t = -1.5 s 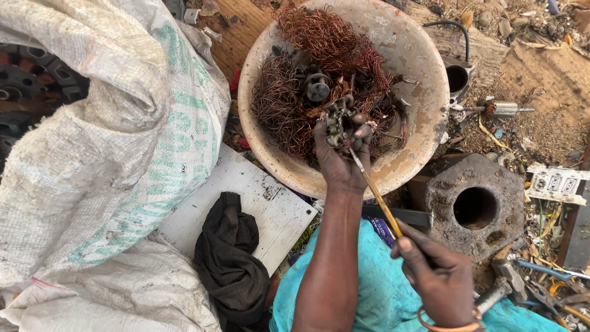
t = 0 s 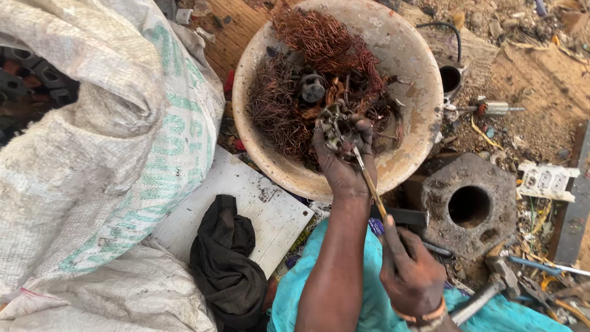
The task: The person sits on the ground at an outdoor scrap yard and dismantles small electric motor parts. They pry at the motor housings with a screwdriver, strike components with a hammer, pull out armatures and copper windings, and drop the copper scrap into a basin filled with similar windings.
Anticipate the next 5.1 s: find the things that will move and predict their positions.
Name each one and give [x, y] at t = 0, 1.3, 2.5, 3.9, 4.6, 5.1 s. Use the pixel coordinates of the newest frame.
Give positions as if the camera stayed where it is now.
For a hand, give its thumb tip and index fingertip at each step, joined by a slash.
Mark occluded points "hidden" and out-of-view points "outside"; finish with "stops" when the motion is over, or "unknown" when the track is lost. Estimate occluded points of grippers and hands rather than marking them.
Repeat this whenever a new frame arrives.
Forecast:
yellow-shafted screwdriver with green handle: [379, 204] [378, 206] [390, 213] [411, 170] [425, 154] [395, 96]
round slotted metal motor stator: [340, 129] [351, 126] [345, 127] [342, 121] [346, 116] [347, 116]
left hand: [314, 125]/[337, 107] [326, 117]/[359, 100] [319, 119]/[338, 98] [338, 118]/[329, 114] [367, 128]/[331, 96] [367, 126]/[348, 109]
right hand: [385, 239]/[389, 219] [384, 239]/[391, 218] [404, 251]/[409, 224] [439, 213]/[423, 173] [407, 184]/[425, 167] [368, 131]/[389, 120]

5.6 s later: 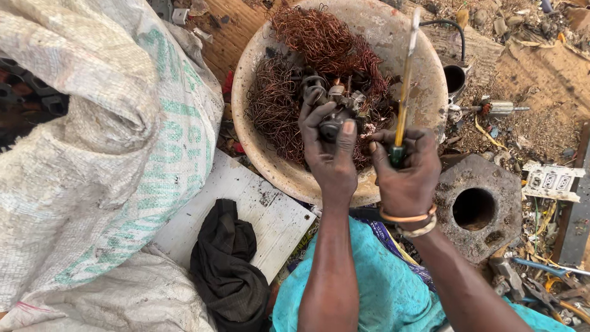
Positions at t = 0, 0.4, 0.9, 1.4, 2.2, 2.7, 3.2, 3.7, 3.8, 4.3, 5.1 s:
yellow-shafted screwdriver with green handle: [404, 103] [410, 105] [398, 163] [396, 212] [379, 216] [391, 222] [390, 223] [388, 223] [389, 223] [385, 225] [416, 190]
round slotted metal motor stator: [339, 115] [334, 114] [326, 132] [324, 133] [327, 133] [332, 137] [333, 138] [333, 139] [334, 139] [341, 139] [359, 138]
left hand: [346, 126]/[329, 108] [323, 122]/[313, 105] [293, 129]/[310, 104] [281, 135]/[313, 99] [301, 133]/[316, 111] [302, 134]/[319, 109] [304, 128]/[322, 113] [303, 131]/[325, 112] [304, 131]/[325, 113] [314, 134]/[334, 114] [344, 123]/[345, 123]
right hand: [376, 141]/[396, 131] [381, 137]/[402, 134] [407, 205]/[418, 177] [419, 251]/[419, 224] [395, 257]/[397, 234] [415, 267]/[417, 241] [412, 269]/[413, 241] [410, 268]/[412, 243] [411, 268]/[412, 241] [393, 262]/[397, 239] [452, 243]/[434, 213]

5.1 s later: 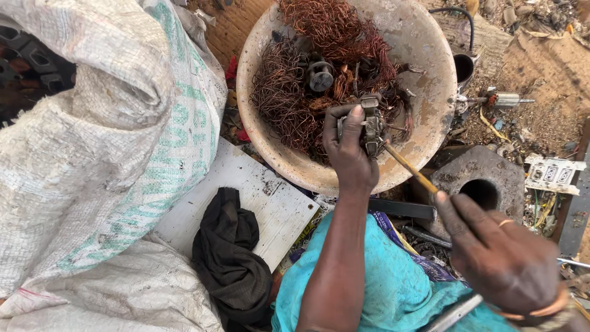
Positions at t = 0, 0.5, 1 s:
yellow-shafted screwdriver with green handle: [422, 180] [452, 181] [385, 119]
round slotted metal motor stator: [366, 126] [341, 122] [357, 122]
left hand: [351, 110]/[352, 111] [323, 108]/[328, 104] [336, 103]/[346, 106]
right hand: [457, 233]/[440, 203] [419, 208]/[432, 199] [374, 145]/[376, 130]

